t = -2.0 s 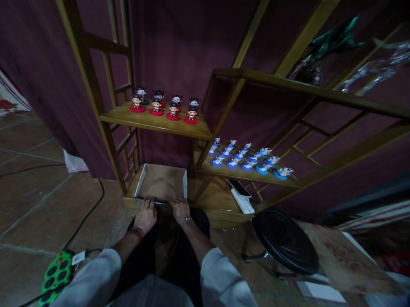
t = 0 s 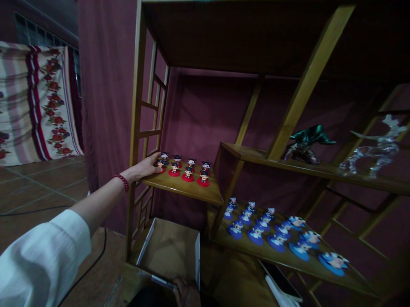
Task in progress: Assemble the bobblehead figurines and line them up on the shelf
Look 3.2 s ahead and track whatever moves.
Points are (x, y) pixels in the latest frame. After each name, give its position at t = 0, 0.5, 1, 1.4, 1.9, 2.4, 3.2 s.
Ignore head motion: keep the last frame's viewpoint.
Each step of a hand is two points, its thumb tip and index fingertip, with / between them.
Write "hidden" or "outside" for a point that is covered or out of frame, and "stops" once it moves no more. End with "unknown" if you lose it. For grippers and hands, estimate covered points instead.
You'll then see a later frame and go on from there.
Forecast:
left hand: (166, 170)/(163, 153) (165, 172)/(163, 154) (165, 172)/(163, 155) (165, 171)/(164, 156) (177, 168)/(181, 158) (178, 174)/(184, 164) (178, 174)/(183, 163)

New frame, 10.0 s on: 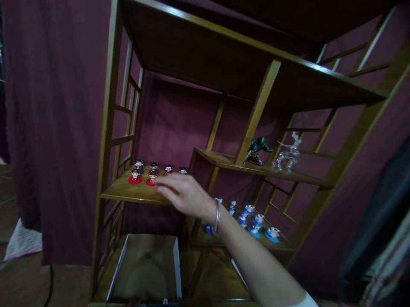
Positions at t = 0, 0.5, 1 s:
right hand: (160, 189)/(150, 184) (168, 303)/(163, 301) outside/(162, 304)

